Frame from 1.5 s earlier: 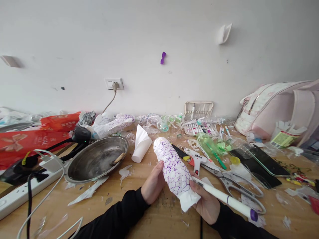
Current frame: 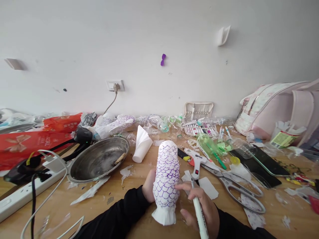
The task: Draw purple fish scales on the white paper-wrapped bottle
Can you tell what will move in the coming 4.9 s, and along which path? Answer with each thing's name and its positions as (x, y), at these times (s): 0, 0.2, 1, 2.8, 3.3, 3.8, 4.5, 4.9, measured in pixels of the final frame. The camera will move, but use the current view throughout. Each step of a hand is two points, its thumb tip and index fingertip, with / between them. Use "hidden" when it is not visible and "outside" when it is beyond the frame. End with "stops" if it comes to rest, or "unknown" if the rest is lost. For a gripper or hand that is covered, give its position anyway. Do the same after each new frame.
white paper-wrapped bottle with purple scales: (166, 179) (167, 180) (170, 189) (152, 163) (153, 160) (158, 158) (160, 156) (160, 156)
white marker with purple end: (199, 214) (199, 213) (199, 209) (177, 210) stops
green marker: (220, 160) (220, 160) (220, 160) (220, 160) (220, 160) (220, 160) (228, 148) (226, 159)
left hand: (168, 164)/(177, 166) (158, 157)/(178, 166) (170, 169)/(183, 173) (149, 155)/(152, 153) (149, 153)/(153, 150) (156, 150)/(156, 150) (154, 149)/(159, 147) (155, 149)/(160, 146)

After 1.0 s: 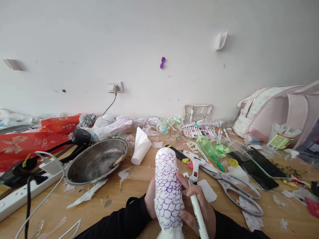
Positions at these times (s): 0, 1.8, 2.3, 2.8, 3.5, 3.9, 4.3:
white paper-wrapped bottle with purple scales: (168, 191) (151, 165) (152, 162) (156, 160) (159, 158) stops
white marker with purple end: (197, 211) (175, 212) stops
green marker: (217, 162) (217, 162) (217, 162) (217, 162) (226, 150) (224, 161) (205, 236)
left hand: (168, 171)/(182, 175) (148, 157)/(151, 155) (148, 155)/(151, 152) (155, 152)/(155, 152) (152, 151)/(158, 149) stops

